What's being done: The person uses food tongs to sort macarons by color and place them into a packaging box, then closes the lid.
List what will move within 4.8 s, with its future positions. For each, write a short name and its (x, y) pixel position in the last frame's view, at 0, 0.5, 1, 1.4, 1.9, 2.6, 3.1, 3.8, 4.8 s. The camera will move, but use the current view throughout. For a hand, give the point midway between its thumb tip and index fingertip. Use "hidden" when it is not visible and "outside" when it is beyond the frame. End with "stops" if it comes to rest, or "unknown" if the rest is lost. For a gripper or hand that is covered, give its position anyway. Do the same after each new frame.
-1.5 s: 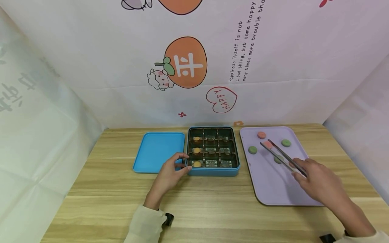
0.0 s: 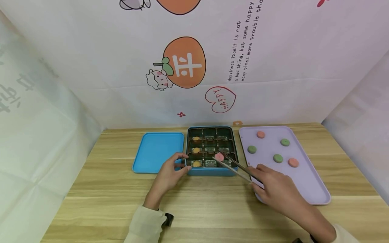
metal food tongs: (238, 169) (232, 169) (231, 169) (231, 169) (236, 164) (257, 148) (267, 144) (271, 143) (271, 143)
pink macaron: (219, 157) (213, 158) (209, 164) stops
right hand: (251, 177) (245, 177) (244, 177) (244, 177) (249, 172) (270, 159) (278, 154) (282, 152) (282, 152)

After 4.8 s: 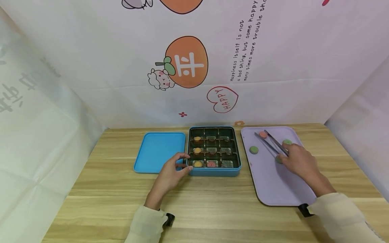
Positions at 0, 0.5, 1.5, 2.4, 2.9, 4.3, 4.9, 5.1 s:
metal food tongs: (274, 144) (274, 145) (274, 145) (255, 148) (234, 157) (230, 157) stops
pink macaron: (263, 135) (262, 134) (262, 133) (237, 134) (217, 144) (212, 146) (212, 150) (212, 150)
right hand: (284, 153) (285, 156) (286, 153) (266, 158) (248, 165) (242, 163) stops

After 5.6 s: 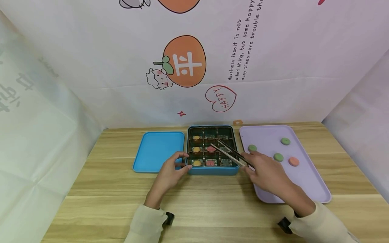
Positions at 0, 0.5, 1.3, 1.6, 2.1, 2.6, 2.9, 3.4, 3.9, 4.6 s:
metal food tongs: (233, 155) (250, 156) (294, 168) (309, 175) (313, 176) (310, 175) (309, 175) (309, 172) (293, 164) (258, 157)
pink macaron: (294, 161) (294, 161) (294, 161) (294, 161) (294, 161) (294, 161) (294, 160) (292, 156) (276, 147) (242, 143)
right hand: (246, 162) (263, 165) (308, 179) (324, 186) (330, 188) (327, 187) (326, 186) (324, 183) (307, 175) (269, 166)

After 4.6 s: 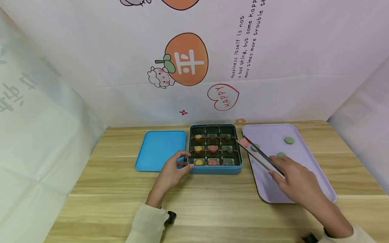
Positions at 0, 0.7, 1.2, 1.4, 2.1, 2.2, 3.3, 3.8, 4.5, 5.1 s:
metal food tongs: (261, 157) (239, 153) (230, 146) (226, 144) (226, 140) (226, 140) (230, 139) (256, 138) (270, 153) (269, 158)
pink macaron: (244, 142) (223, 140) (216, 135) (214, 134) (214, 132) (213, 132) (212, 137) stops
right hand: (272, 166) (251, 160) (242, 152) (239, 149) (238, 145) (238, 144) (242, 145) (268, 148) (283, 162) (282, 166)

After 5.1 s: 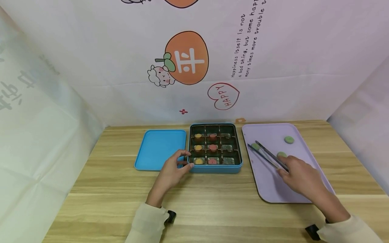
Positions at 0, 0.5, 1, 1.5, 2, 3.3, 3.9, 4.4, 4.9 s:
metal food tongs: (269, 157) (270, 157) (269, 158) (270, 157) (272, 154) (259, 168) (254, 171) stops
green macaron: (255, 146) (255, 146) (254, 145) (255, 144) (255, 138) (237, 149) (231, 154) (232, 154) (230, 161)
right hand: (282, 165) (282, 166) (281, 166) (283, 165) (285, 163) (270, 177) (266, 180) stops

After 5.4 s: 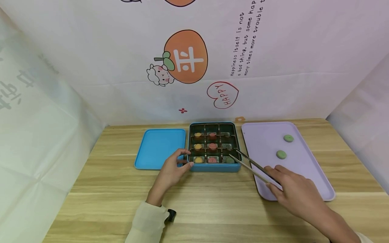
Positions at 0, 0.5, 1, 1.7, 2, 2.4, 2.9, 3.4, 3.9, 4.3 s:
metal food tongs: (256, 169) (279, 166) (296, 167) (295, 167) (295, 167) (292, 167) (282, 161) (267, 154) (247, 152) (243, 152)
green macaron: (281, 154) (281, 154) (281, 154) (281, 154) (281, 154) (278, 154) (267, 147) (250, 140) (232, 139) (229, 140)
right hand: (269, 178) (293, 177) (311, 178) (311, 176) (310, 176) (307, 176) (296, 172) (280, 164) (260, 161) (257, 159)

